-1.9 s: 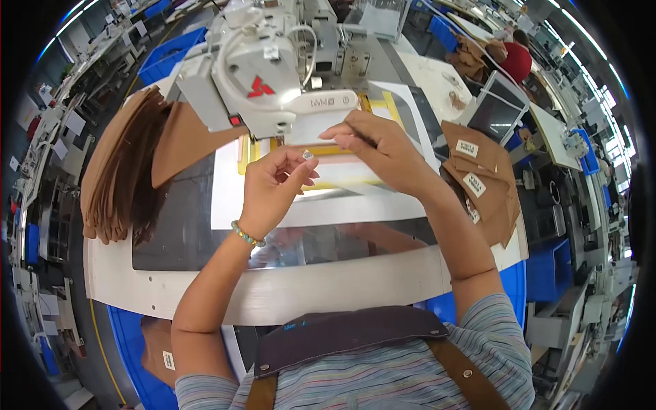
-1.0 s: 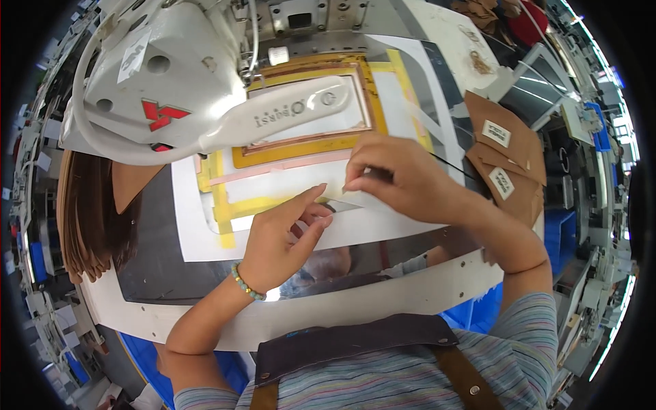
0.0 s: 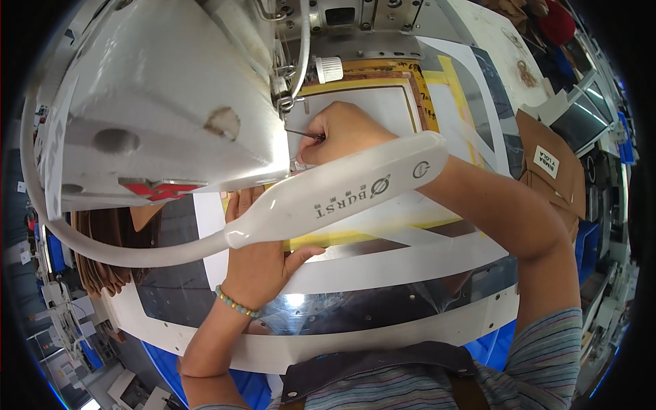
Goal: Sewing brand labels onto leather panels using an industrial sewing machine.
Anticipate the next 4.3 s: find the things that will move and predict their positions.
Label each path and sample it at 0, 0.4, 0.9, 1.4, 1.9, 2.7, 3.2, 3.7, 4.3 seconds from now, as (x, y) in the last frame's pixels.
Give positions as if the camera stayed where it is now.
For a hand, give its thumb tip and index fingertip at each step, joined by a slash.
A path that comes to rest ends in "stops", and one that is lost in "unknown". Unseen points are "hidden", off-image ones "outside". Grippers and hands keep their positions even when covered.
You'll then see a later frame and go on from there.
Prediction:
black thread snips with red handles and cord: (310, 135) (311, 144) (315, 127) (324, 145) (325, 150) (326, 148) (325, 150) (323, 151) (317, 153)
left hand: (317, 250)/(288, 190) (319, 245)/(289, 191) (319, 241)/(291, 188) (324, 233)/(296, 188) (318, 233)/(294, 196) (312, 241)/(289, 204) (310, 237)/(288, 204) (309, 237)/(286, 204) unknown
right hand: (308, 160)/(311, 157) (307, 181)/(317, 163) (311, 153)/(313, 142) (338, 165)/(317, 139) (331, 164)/(317, 148) (334, 158)/(316, 149) (330, 162)/(317, 148) (332, 162)/(317, 150) (332, 160)/(325, 152)

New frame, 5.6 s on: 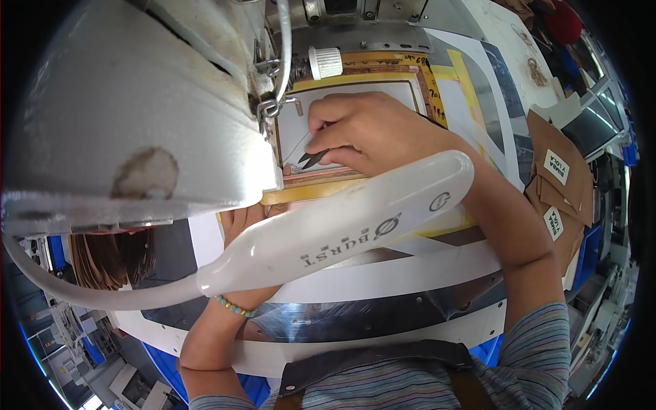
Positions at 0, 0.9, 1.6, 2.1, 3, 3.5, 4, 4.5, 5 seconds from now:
black thread snips with red handles and cord: (317, 157) (311, 154) (316, 153) (304, 162) (313, 163) (310, 168) (311, 166) (321, 185) (331, 204)
right hand: (334, 165)/(323, 154) (331, 163)/(316, 156) (332, 162)/(321, 153) (327, 174)/(322, 159) (326, 172)/(310, 160) (326, 176)/(318, 156) (329, 171)/(326, 151) (350, 129)/(332, 108) (343, 216)/(339, 201)

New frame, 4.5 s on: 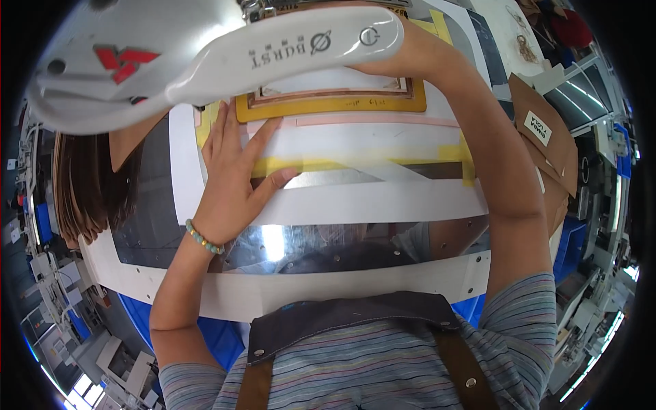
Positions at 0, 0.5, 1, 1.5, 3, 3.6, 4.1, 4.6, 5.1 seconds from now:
black thread snips with red handles and cord: (295, 112) (303, 135) (290, 126) (473, 166) hidden (456, 60) (490, 96) (507, 141) (507, 141)
small piece of double-sided tape: hidden hidden hidden hidden outside outside (267, 138) (367, 178) (372, 178)
left hand: (289, 173)/(275, 119) (290, 161)/(278, 115) (292, 155)/(277, 110) (246, 140)/(243, 120) (101, 12)/outside (102, 14)/outside (269, 168)/(283, 151) (358, 188)/(349, 186) (365, 191)/(361, 184)
right hand: (324, 59)/(310, 42) (315, 141)/(312, 127) (297, 134)/(304, 123) (465, 157)/(467, 138) unknown

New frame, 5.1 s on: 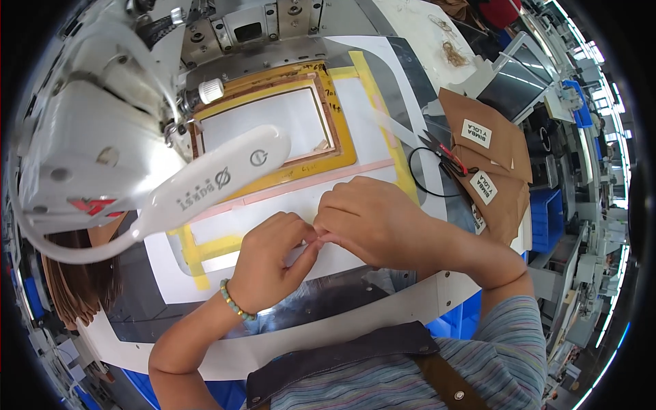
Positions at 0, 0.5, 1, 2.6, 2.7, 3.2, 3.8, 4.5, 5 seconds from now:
small piece of double-sided tape: (318, 235) (319, 146) (318, 149) (311, 150) (311, 149) (320, 146) stops
left hand: (315, 246)/(310, 242) (327, 254)/(323, 205) (348, 253)/(328, 184) (349, 248)/(332, 183) (349, 249)/(331, 183) (340, 249)/(335, 213) (337, 250)/(336, 225) (333, 253)/(333, 226) (332, 256)/(333, 228)
right hand: (326, 238)/(330, 231) (320, 140)/(325, 139) (326, 141)/(327, 146) (318, 142)/(320, 143) (317, 141)/(318, 142) (323, 141)/(326, 146) (322, 143)/(325, 145) (323, 144)/(330, 121) (324, 142)/(327, 147)

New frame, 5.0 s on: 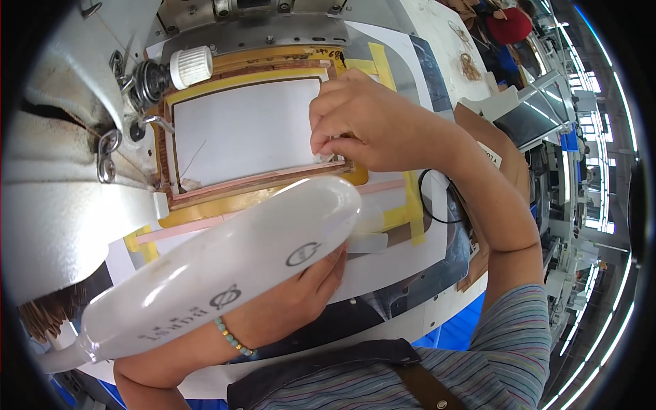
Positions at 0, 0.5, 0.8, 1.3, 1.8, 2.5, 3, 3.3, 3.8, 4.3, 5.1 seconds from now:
left hand: (322, 280)/(326, 252) (323, 279)/(323, 256) (323, 282)/(327, 253) (324, 282)/(330, 251) (324, 284)/(332, 250) (321, 282)/(328, 253) (325, 284)/(337, 248) (322, 284)/(338, 247) (325, 286)/(340, 248) (323, 286)/(337, 249) (326, 342)/(343, 323)
right hand: (329, 149)/(330, 155) (335, 165)/(326, 159) (329, 167)/(324, 157) (333, 158)/(328, 156) (330, 151)/(325, 148) (330, 154)/(331, 154) (324, 139)/(328, 139) (331, 131)/(330, 138) (315, 157)/(350, 119) (323, 156)/(339, 115) (491, 162)/(497, 135)

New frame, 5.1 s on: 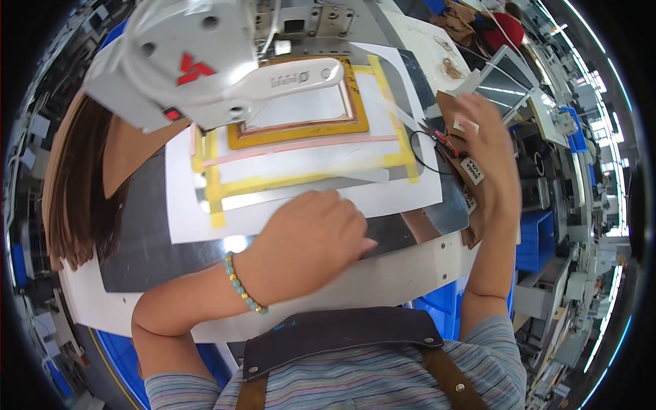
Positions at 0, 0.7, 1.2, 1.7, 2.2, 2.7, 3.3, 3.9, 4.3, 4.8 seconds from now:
left hand: (344, 249)/(358, 216) (277, 194)/(272, 145) (285, 198)/(275, 157) (297, 168)/(296, 166) (244, 177)/(232, 153) (261, 181)/(237, 145) (258, 174)/(238, 140) stops
right hand: (461, 119)/(463, 101) (373, 101)/(374, 97) (392, 100)/(388, 93) (322, 173)/(316, 159) (296, 110)/(294, 107) (282, 124)/(279, 117) (330, 109)/(328, 106) (340, 108)/(332, 104) (343, 101)/(334, 101) (347, 113)/(339, 111)

